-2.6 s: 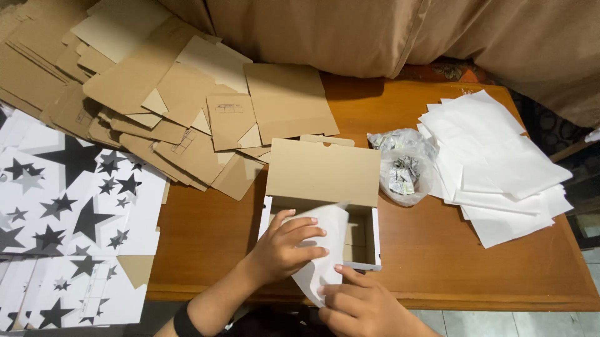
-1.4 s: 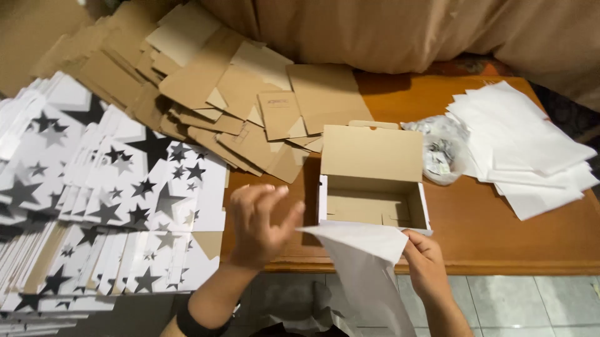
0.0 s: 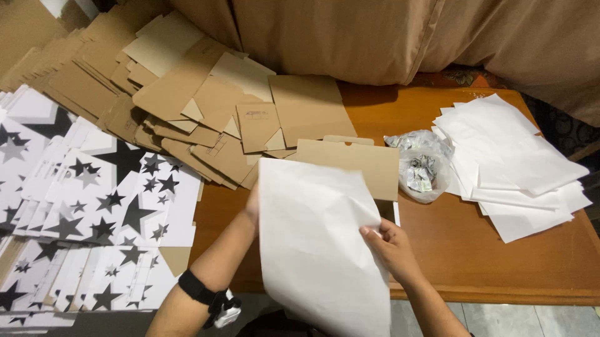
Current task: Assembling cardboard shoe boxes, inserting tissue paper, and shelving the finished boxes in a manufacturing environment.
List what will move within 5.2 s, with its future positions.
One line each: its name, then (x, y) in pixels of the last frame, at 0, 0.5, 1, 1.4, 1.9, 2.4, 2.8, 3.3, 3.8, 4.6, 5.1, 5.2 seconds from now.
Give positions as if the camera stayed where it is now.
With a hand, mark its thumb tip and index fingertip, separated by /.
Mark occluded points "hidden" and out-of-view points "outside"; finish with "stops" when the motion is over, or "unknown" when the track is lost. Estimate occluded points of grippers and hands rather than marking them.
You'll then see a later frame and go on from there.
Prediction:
white tissue paper sheet: (322, 243) (359, 222) (345, 217) (345, 214) (343, 213) (342, 225) (346, 212) (340, 208) stops
small silica gel packet: hidden hidden hidden hidden hidden hidden hidden hidden (418, 196) (431, 190) (362, 220) (353, 227)
left hand: (277, 174)/(303, 173) (316, 193)/(316, 179) (313, 186)/(304, 166) (336, 209)/(348, 196) (346, 242)/(361, 236) (340, 245)/(353, 243) (336, 223)/(344, 215) (320, 216)/(328, 192) (318, 204)/(320, 196) (318, 201)/(317, 199) stops
right hand: (363, 229)/(359, 226) (389, 216)/(400, 195) (379, 202)/(384, 196) (379, 203)/(392, 187) (380, 200)/(386, 190) (378, 202)/(381, 196) (409, 201)/(412, 195) (411, 199)/(415, 194) (412, 200)/(418, 192) (430, 189)/(433, 188) (371, 220)/(369, 211) (359, 227)/(357, 219)

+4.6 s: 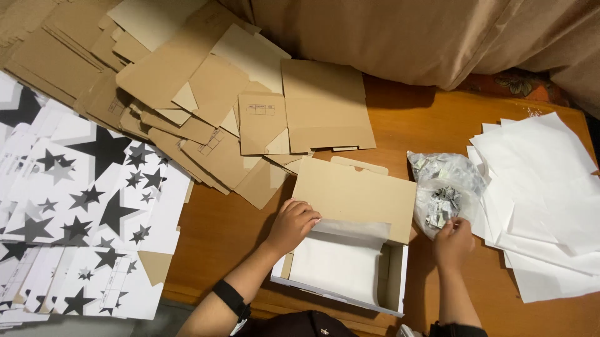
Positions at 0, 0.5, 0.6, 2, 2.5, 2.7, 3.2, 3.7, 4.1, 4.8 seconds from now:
star-patterned cardboard shoe box: (346, 237) (346, 237) (346, 237) (346, 237) (346, 237) (349, 230) (348, 241) (345, 240) (346, 233) (343, 225)
small silica gel packet: (450, 223) (364, 251) (352, 255) hidden hidden hidden hidden hidden hidden hidden
left hand: (317, 222)/(317, 218) (317, 221)/(316, 217) (317, 221)/(316, 218) (308, 214)/(301, 194) (310, 188)/(294, 164) (314, 183)/(296, 156) (314, 256)/(291, 229) (314, 276)/(314, 269) (311, 269)/(324, 264) (314, 265)/(326, 264)
right hand: (449, 223)/(453, 221) (374, 252)/(374, 241) (359, 257)/(359, 247) (388, 249)/(393, 235) (401, 221)/(433, 204) (421, 216)/(455, 194) (387, 271)/(400, 257) (382, 272)/(394, 259) (379, 271)/(388, 257) (369, 269)/(373, 253)

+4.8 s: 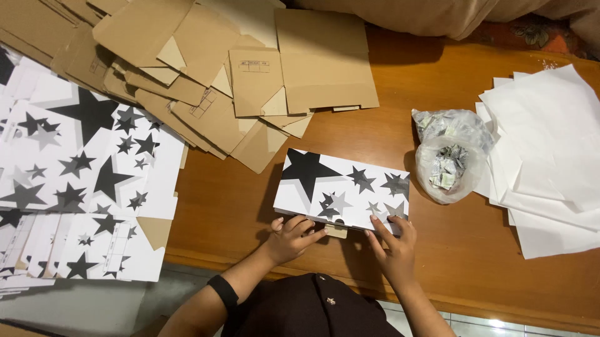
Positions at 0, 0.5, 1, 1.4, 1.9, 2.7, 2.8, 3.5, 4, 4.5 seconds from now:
left hand: (313, 232)/(325, 231) (316, 221)/(316, 202) (315, 219)/(313, 182) (316, 213)/(318, 184) (314, 213)/(319, 187) (314, 217)/(321, 190) (316, 215)/(323, 192) (321, 213)/(329, 196) stops
right hand: (368, 234)/(373, 219) (368, 232)/(373, 218) (370, 232)/(380, 219) (372, 230)/(381, 217) (371, 230)/(379, 218) (377, 226)/(379, 215) (380, 221)/(382, 210) (355, 228)/(349, 219) (344, 226)/(346, 215) (343, 225)/(346, 214)

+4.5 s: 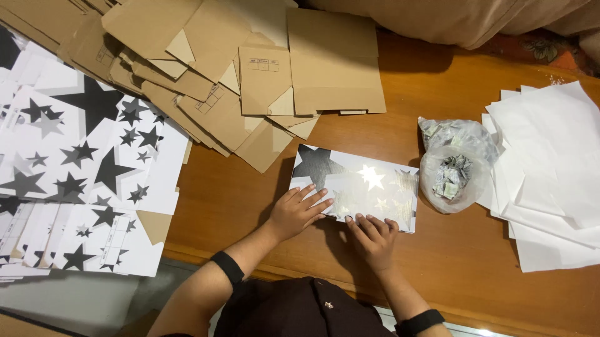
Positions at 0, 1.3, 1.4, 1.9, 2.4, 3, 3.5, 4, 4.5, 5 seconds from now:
star-patterned cardboard shoe box: (352, 188) (351, 191) (349, 193) (325, 218) (288, 233) (130, 308) outside outside hidden hidden
left hand: (323, 217)/(332, 200) (318, 220)/(327, 206) (316, 222)/(325, 207) (280, 216)/(275, 195) (273, 251)/(248, 224) outside unknown
right hand: (345, 230)/(349, 220) (364, 204)/(372, 192) (369, 194)/(380, 178) (357, 214)/(373, 214) (317, 251)/(316, 217) (226, 263)/(211, 233) unknown

